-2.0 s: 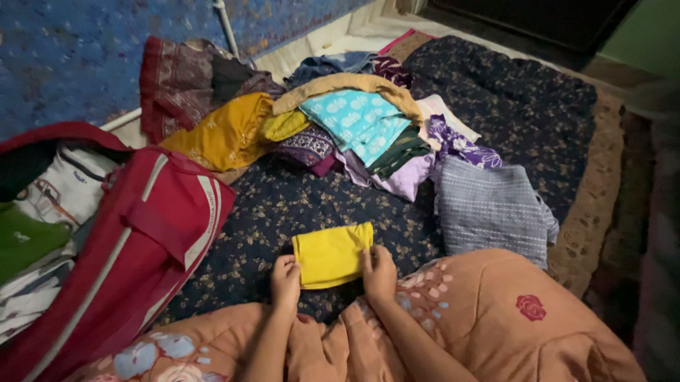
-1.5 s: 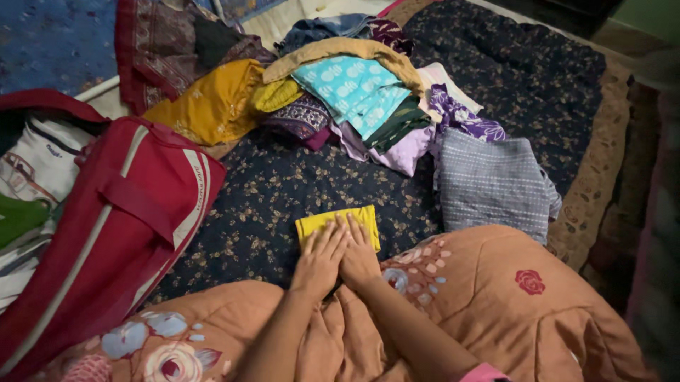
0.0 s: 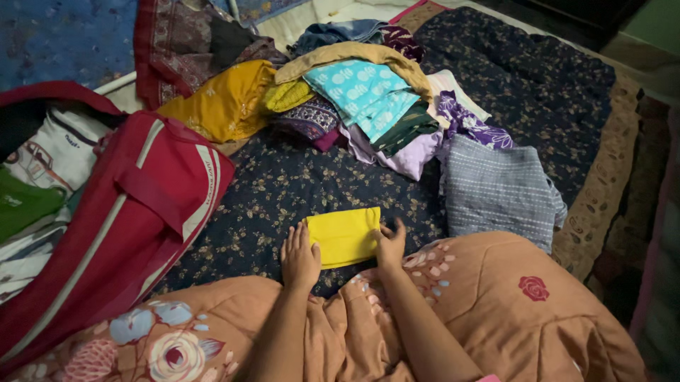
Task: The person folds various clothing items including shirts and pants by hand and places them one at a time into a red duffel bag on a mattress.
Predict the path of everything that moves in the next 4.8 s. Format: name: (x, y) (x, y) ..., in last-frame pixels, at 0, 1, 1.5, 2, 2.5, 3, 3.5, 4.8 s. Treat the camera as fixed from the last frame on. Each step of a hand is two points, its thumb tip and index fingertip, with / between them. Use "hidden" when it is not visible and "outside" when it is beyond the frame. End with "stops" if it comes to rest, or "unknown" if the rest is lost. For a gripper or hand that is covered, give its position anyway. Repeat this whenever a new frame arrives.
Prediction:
small folded yellow garment: (343, 237) (336, 235) (326, 243) (328, 242) (142, 186) (37, 133) (74, 212) (50, 219)
left hand: (315, 243)/(303, 224) (312, 232)/(315, 229) (302, 237)/(295, 235) (304, 237)/(309, 227) (116, 212)/(37, 190) outside (45, 240)/(24, 221) (314, 235)/(309, 213)
right hand: (377, 229)/(394, 216) (363, 226)/(351, 215) (371, 233)/(366, 230) (364, 238)/(359, 236) (330, 262)/(335, 237) (304, 261)/(316, 220) (311, 267)/(315, 222) (327, 248)/(335, 221)

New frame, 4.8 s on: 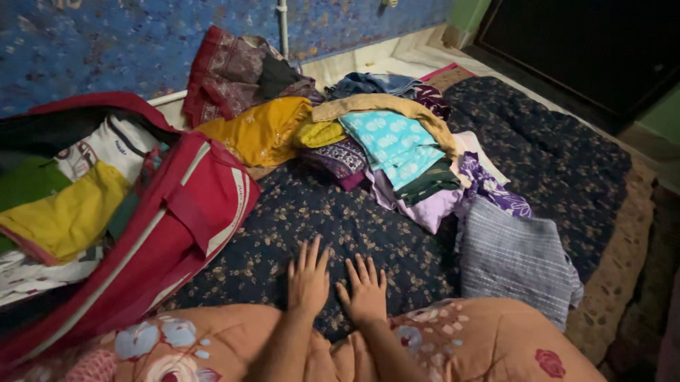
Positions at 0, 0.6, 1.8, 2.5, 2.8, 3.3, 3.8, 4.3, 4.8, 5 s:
gray striped garment: (516, 257) (516, 257) (516, 257) (516, 257) (516, 257) (516, 257) (516, 257) (497, 249) (417, 244) (358, 255)
left hand: (328, 269)/(326, 246) (334, 297)/(314, 270) (328, 273)/(320, 250) (329, 256)/(323, 235) (329, 255)/(323, 233) (331, 261)/(322, 239) (329, 270)/(319, 248) (329, 270)/(320, 246) (329, 270)/(320, 248) (328, 276)/(319, 251)
right hand: (337, 284)/(350, 259) (333, 313)/(341, 280) (333, 274)/(336, 248) (334, 249)/(334, 225) (358, 233)/(365, 212) (391, 259)/(407, 241) (438, 244)/(462, 224) (510, 250)/(532, 270) (393, 241)/(405, 237) (341, 259)/(353, 244)

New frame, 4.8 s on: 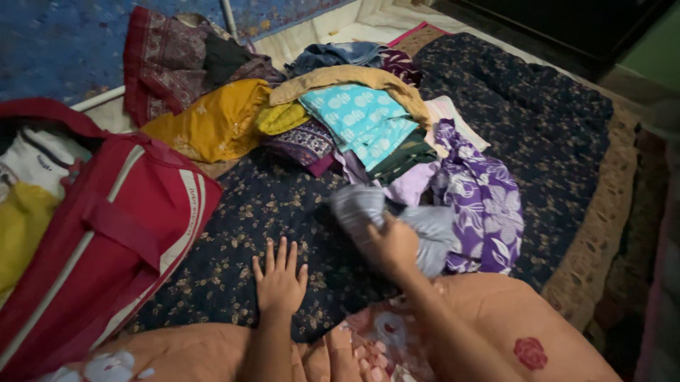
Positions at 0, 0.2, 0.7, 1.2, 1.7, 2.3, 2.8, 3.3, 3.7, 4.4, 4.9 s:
gray striped garment: (395, 228) (330, 249) (331, 255) (346, 224) (347, 231) (321, 232) (298, 242) (330, 219) (377, 248) (370, 247) (334, 235)
left hand: (304, 265)/(293, 242) (304, 271)/(293, 246) (312, 262)/(298, 240) (302, 229)/(287, 227) (305, 256)/(291, 261) (228, 269)/(219, 267) (181, 247)/(172, 235) (203, 239)/(195, 228) (238, 262)/(235, 256) (249, 255)/(231, 253) (204, 235)/(184, 217)
right hand: (370, 227)/(382, 222) (312, 255)/(324, 237) (361, 234)/(384, 213) (395, 229)/(412, 227) (397, 234)/(415, 229) (392, 241)/(419, 244) (385, 220)/(366, 221) (481, 186)/(469, 176) (558, 223)/(535, 219) (455, 214)/(494, 200) (501, 217)/(507, 214)

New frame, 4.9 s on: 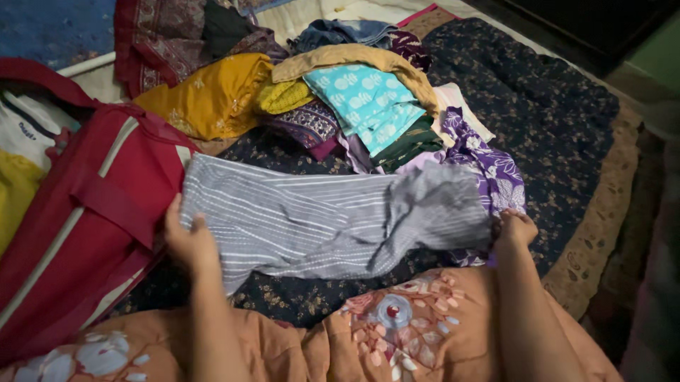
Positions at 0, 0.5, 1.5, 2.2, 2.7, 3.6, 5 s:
left hand: (200, 216)/(179, 196) (296, 233)/(279, 213) (297, 236)/(280, 217) (298, 240)/(281, 217) (296, 241)/(279, 219) (298, 242)/(281, 220) (300, 240)/(284, 218)
right hand: (502, 209)/(508, 206) (419, 217)/(417, 201) (437, 204)/(443, 193) (498, 226)/(497, 221) (405, 224)/(401, 207) (427, 187)/(412, 182) (504, 232)/(503, 234)

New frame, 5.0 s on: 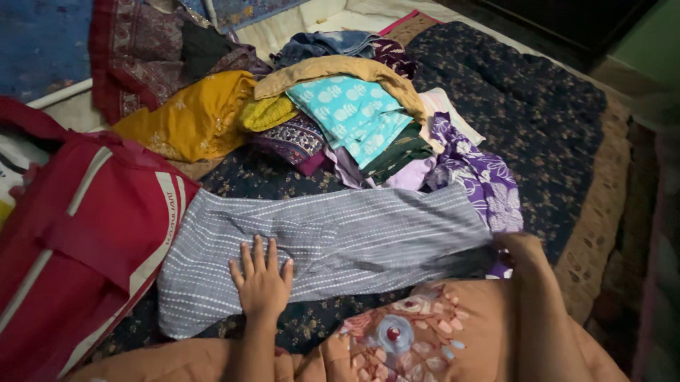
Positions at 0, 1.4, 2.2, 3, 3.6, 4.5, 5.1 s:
gray striped garment: (327, 246) (328, 247) (343, 245) (370, 242) (373, 234) (371, 226) (367, 244)
left hand: (289, 262)/(271, 239) (315, 262)/(305, 245) (206, 257)/(192, 262) (294, 258)/(269, 249) (294, 250)/(298, 251) (295, 243)/(290, 241) (269, 226)/(274, 221)
right hand: (497, 236)/(497, 239) (476, 221)/(478, 222) (490, 224)/(490, 220) (456, 217)/(456, 211) (286, 313)/(285, 259) (296, 289)/(293, 258) (296, 339)/(294, 337)

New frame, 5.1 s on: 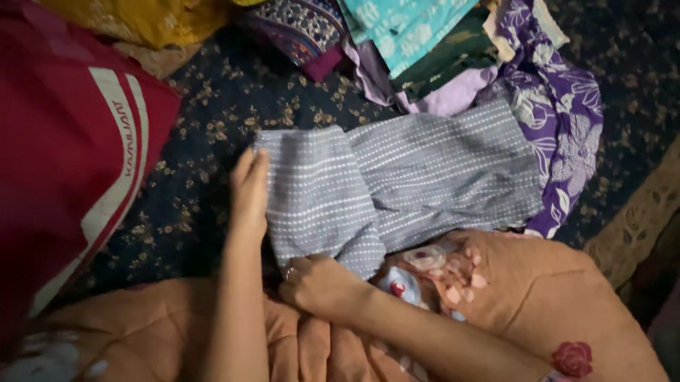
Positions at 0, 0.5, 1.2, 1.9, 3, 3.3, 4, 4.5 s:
gray striped garment: (393, 189) (392, 190) (365, 185) (347, 183) (385, 165) (420, 173) (404, 179) (388, 156)
left hand: (264, 152)/(272, 144) (280, 179)/(253, 183) (249, 188)/(223, 179) (261, 206)/(193, 181) (267, 180)/(271, 164) (280, 180)/(279, 168) (323, 210)/(311, 178) (275, 194)/(311, 171)
right hand: (296, 299)/(295, 295) (302, 294)/(287, 278) (325, 228)/(329, 174) (344, 271)/(357, 238) (403, 173)/(422, 136) (463, 169)/(497, 157) (441, 172)/(429, 171) (421, 191)/(394, 175)

